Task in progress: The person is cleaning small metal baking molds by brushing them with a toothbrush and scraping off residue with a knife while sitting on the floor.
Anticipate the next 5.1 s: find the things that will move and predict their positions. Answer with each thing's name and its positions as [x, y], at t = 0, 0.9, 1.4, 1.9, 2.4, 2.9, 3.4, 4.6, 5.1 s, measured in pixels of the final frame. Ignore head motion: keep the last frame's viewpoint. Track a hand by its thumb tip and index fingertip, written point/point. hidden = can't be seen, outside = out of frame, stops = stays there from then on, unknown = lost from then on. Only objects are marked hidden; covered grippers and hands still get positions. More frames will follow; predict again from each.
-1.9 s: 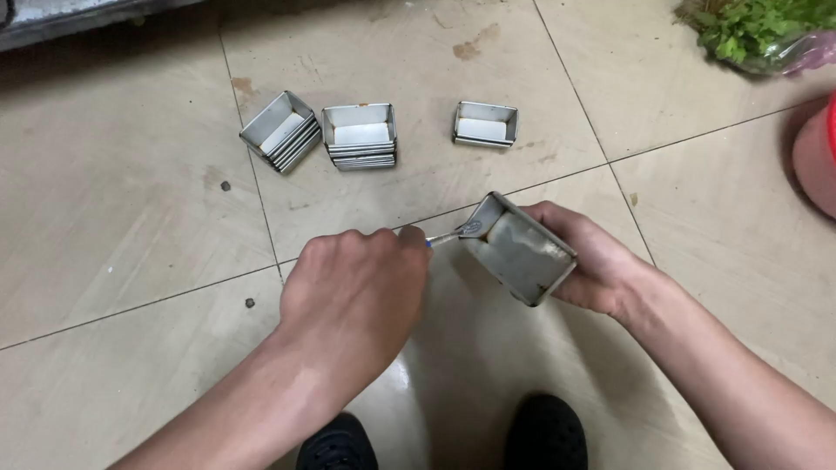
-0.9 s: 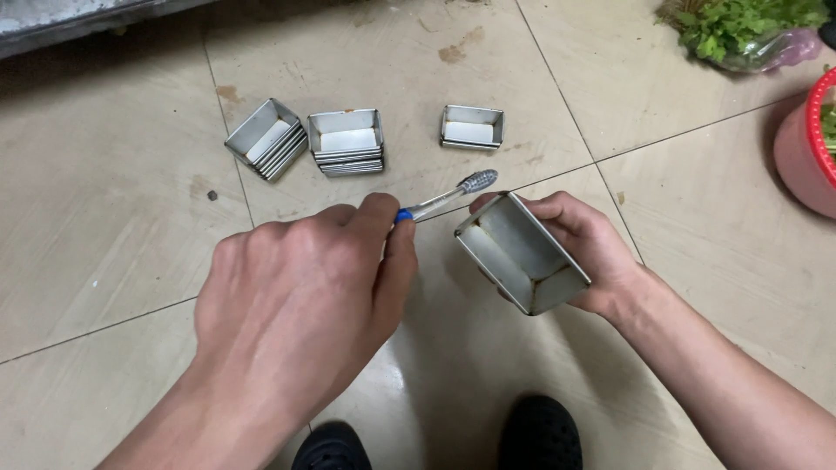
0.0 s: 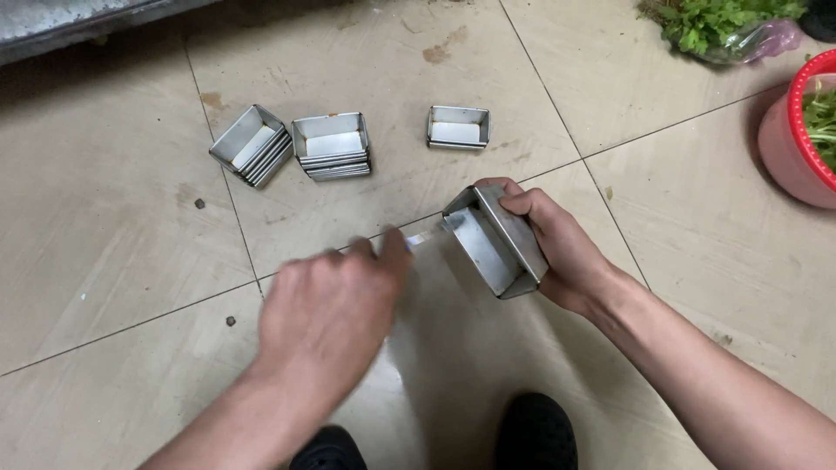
blue and white toothbrush: [410, 243] [425, 253] [444, 257] [445, 303] [468, 268] [483, 279] [462, 313] [483, 299] [493, 275]
small rectangular metal baking mold: [495, 242] [493, 244] [493, 246] [499, 242] [506, 235] [506, 237] [519, 234] [513, 247] [519, 226]
left hand: [350, 277]/[376, 258] [368, 285]/[395, 267] [396, 286]/[415, 272] [397, 331]/[393, 357] [414, 317]/[431, 316] [444, 311]/[448, 317] [414, 359]/[427, 381] [439, 341]/[447, 342] [443, 316]/[457, 318]
right hand: [504, 202]/[474, 203] [501, 206]/[469, 208] [505, 205]/[472, 199] [513, 205]/[478, 196] [542, 164]/[500, 179] [537, 162]/[499, 178] [541, 165]/[506, 182] [525, 176]/[493, 197] [548, 151]/[511, 168]

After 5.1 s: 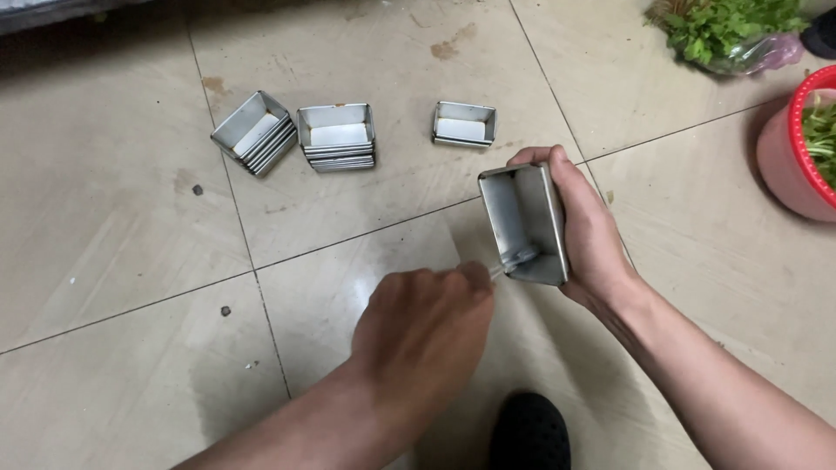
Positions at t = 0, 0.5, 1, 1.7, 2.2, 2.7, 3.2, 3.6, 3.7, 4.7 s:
blue and white toothbrush: [495, 273] [496, 272] [491, 293] [475, 294] [461, 253] [465, 293] [453, 274] [455, 276] [420, 222] [418, 229]
small rectangular metal baking mold: [524, 225] [527, 229] [553, 209] [538, 229] [520, 232] [513, 239] [535, 227] [537, 230] [537, 228] [501, 245]
left hand: [443, 312]/[457, 315] [440, 307]/[460, 333] [429, 329]/[449, 341] [427, 323]/[435, 328] [453, 272]/[430, 271] [449, 311]/[439, 313] [448, 285]/[430, 293] [445, 295]/[435, 288] [417, 233]/[400, 236] [354, 260]/[383, 242]
right hand: [557, 150]/[517, 166] [559, 153]/[517, 171] [580, 138]/[543, 156] [551, 161]/[517, 183] [532, 162]/[497, 184] [519, 168]/[492, 191] [535, 162]/[536, 199] [531, 174]/[525, 200] [532, 170]/[531, 199] [505, 177]/[486, 217]

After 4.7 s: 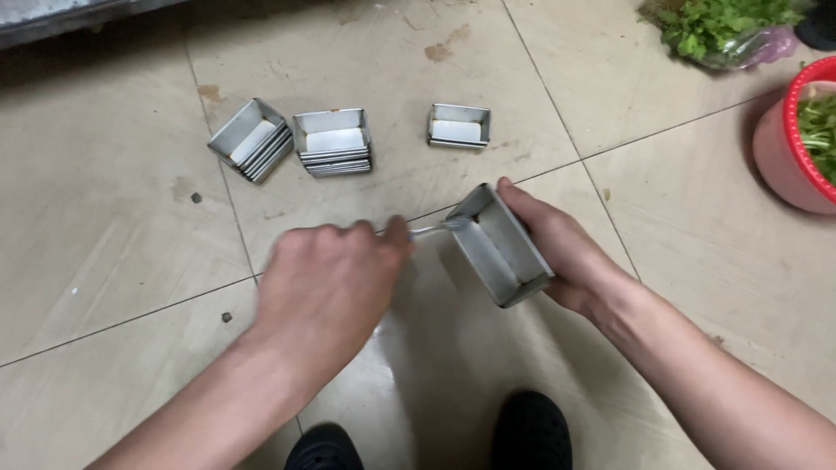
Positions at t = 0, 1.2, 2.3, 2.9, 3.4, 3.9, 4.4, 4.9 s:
blue and white toothbrush: [415, 232] [389, 250] [376, 208] [356, 249] [317, 182] [408, 267] [374, 174] [353, 154]
small rectangular metal baking mold: [498, 245] [501, 244] [499, 248] [521, 241] [531, 252] [478, 277] [491, 279] [493, 286]
left hand: [352, 264]/[381, 246] [378, 252]/[345, 267] [329, 257]/[345, 223] [356, 215]/[387, 217] [340, 193]/[336, 201] [379, 294]/[383, 291] [305, 180]/[322, 233] [289, 189]/[315, 196]
right hand: [500, 178]/[483, 219] [510, 173]/[475, 211] [525, 180]/[490, 209] [532, 169]/[502, 201] [510, 205]/[475, 231] [474, 213]/[454, 259] [483, 260]/[448, 272] [478, 262]/[448, 285]

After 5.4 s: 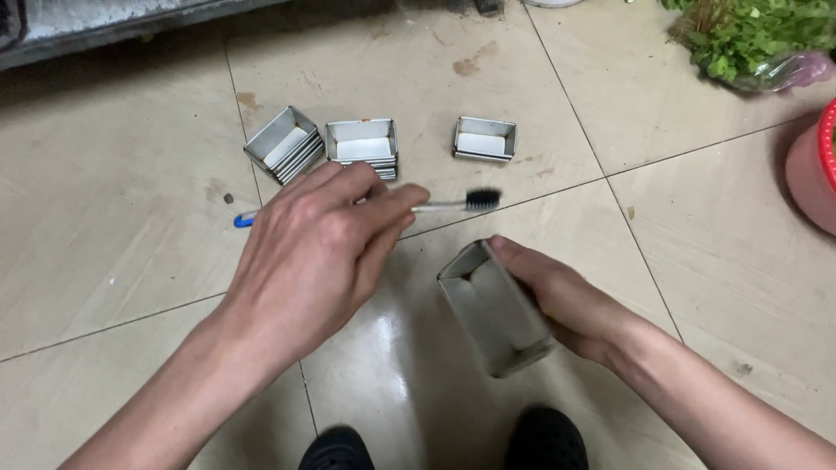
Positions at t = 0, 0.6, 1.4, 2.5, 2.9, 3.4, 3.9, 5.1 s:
blue and white toothbrush: [392, 209] [390, 218] [395, 220] [383, 220] [372, 220] [381, 189] [410, 176] [365, 233]
small rectangular metal baking mold: [495, 308] [506, 327] [520, 327] [520, 327] [520, 327] [520, 327] [520, 327] [529, 237]
left hand: [409, 217]/[419, 194] [388, 216]/[438, 203] [433, 228]/[452, 208] [384, 211]/[430, 211] [403, 224]/[422, 208] [390, 197]/[401, 169] [421, 183]/[415, 152] [373, 249]/[366, 229]
right hand: [495, 235]/[470, 277] [476, 284]/[478, 258] [505, 240]/[519, 244] [567, 192]/[497, 214] [524, 208]/[549, 265] [503, 227]/[475, 198] [485, 248]/[489, 281] [553, 229]/[519, 226]

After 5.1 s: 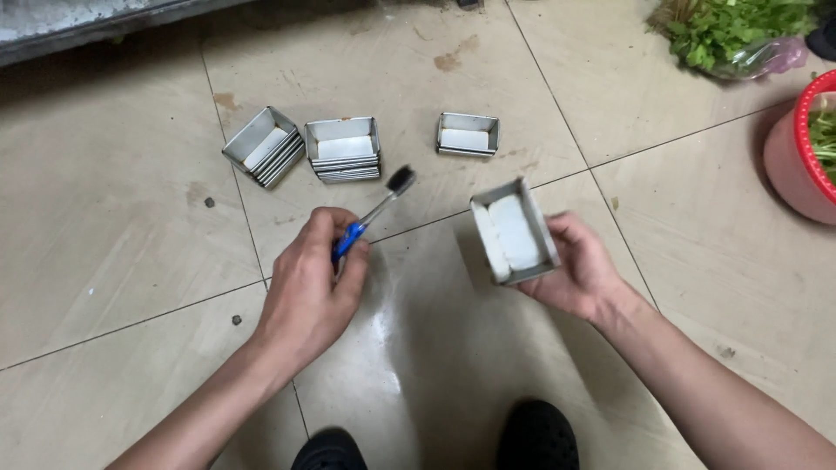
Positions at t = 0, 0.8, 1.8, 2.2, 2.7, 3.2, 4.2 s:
blue and white toothbrush: [353, 234] [397, 263] [444, 308] [415, 284] [306, 227] [214, 119] [446, 195]
small rectangular metal baking mold: [515, 232] [539, 232] [493, 249] [496, 235] [350, 224] [255, 133] [260, 140]
left hand: [361, 250]/[354, 229] [418, 269]/[408, 258] [403, 340]/[419, 330] [439, 286]/[396, 318] [305, 240]/[305, 225] [213, 137]/[207, 137] [467, 236]/[455, 162]
right hand: [541, 223]/[507, 221] [579, 220]/[505, 195] [524, 260]/[484, 219] [534, 233]/[520, 232] [449, 284]/[438, 298] [472, 264]/[494, 306] [453, 255]/[407, 267]

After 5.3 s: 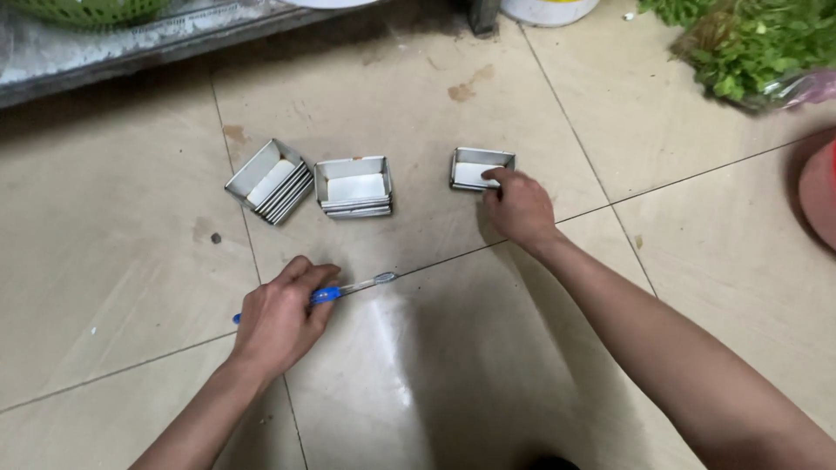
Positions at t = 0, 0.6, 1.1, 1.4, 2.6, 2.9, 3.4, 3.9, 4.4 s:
blue and white toothbrush: [323, 295] [344, 296] [405, 288] [409, 321] [437, 318] [439, 331] [397, 291] [417, 318] [433, 324]
small rectangular metal baking mold: [482, 168] [483, 254] [450, 294] [459, 320] [507, 304] [516, 302] [519, 309] [522, 311] [492, 316]
left hand: [329, 298]/[340, 280] [351, 300]/[364, 278] [424, 299]/[412, 310] [431, 331]/[422, 338] [413, 335]/[441, 318] [417, 331]/[441, 318] [386, 309]/[411, 287] [405, 342]/[431, 318] [382, 352]/[409, 337]
right hand: [493, 197]/[484, 183] [510, 264]/[510, 266] [490, 294]/[485, 274] [470, 271]/[440, 281] [509, 262]/[483, 282] [518, 257]/[495, 284] [520, 265]/[495, 299] [526, 271]/[497, 303] [501, 288]/[504, 320]

